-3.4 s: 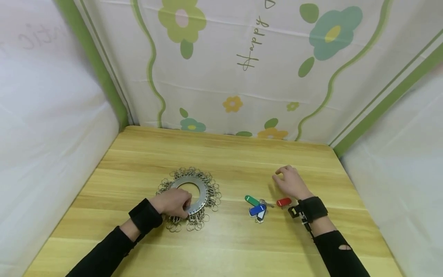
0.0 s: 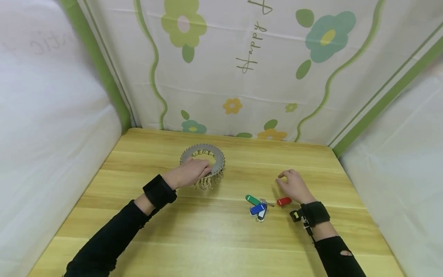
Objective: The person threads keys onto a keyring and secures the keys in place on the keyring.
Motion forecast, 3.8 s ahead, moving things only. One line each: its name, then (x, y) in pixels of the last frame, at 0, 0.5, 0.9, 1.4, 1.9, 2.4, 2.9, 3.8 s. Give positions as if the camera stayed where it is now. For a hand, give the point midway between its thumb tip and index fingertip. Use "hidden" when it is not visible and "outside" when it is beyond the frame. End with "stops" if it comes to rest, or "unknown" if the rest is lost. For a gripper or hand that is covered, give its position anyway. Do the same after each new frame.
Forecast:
metal key organizer disc with small rings: (203, 160) (203, 176) (200, 179) (196, 174) stops
key with green tag: (254, 201) (254, 201) (254, 201) (254, 201) (254, 201) (252, 199) (250, 196) (251, 189)
left hand: (207, 173) (207, 188) (204, 192) (199, 187) (198, 186) (214, 180) (219, 180) (219, 181)
right hand: (279, 180) (277, 183) (275, 183) (271, 183) (259, 193) (255, 203) (253, 201) (258, 192)

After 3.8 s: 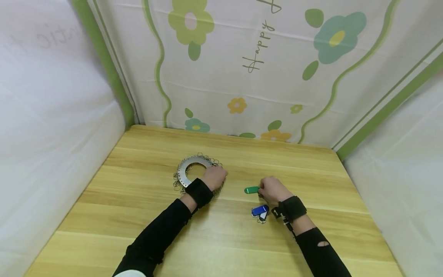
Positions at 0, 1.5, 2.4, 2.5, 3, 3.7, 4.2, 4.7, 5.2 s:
key with green tag: (253, 190) (247, 169) (243, 180) (242, 180) (235, 178) (230, 179) stops
left hand: (222, 181) (221, 176) (223, 176) (223, 176) (224, 174) (224, 171) (223, 171) (223, 171) (220, 174)
right hand: (260, 193) (247, 168) (235, 172) (234, 172) (226, 170) (223, 173) stops

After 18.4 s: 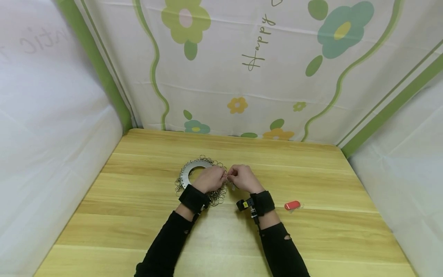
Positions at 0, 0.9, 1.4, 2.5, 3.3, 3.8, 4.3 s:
key with green tag: (233, 185) (234, 182) (233, 178) (235, 175) stops
keys with blue and black tags: hidden (264, 217) (264, 217) (264, 217) (265, 216) (259, 213) (255, 203)
right hand: (227, 178) (232, 183) (233, 177) (265, 206) (271, 214) (264, 215) (262, 205)

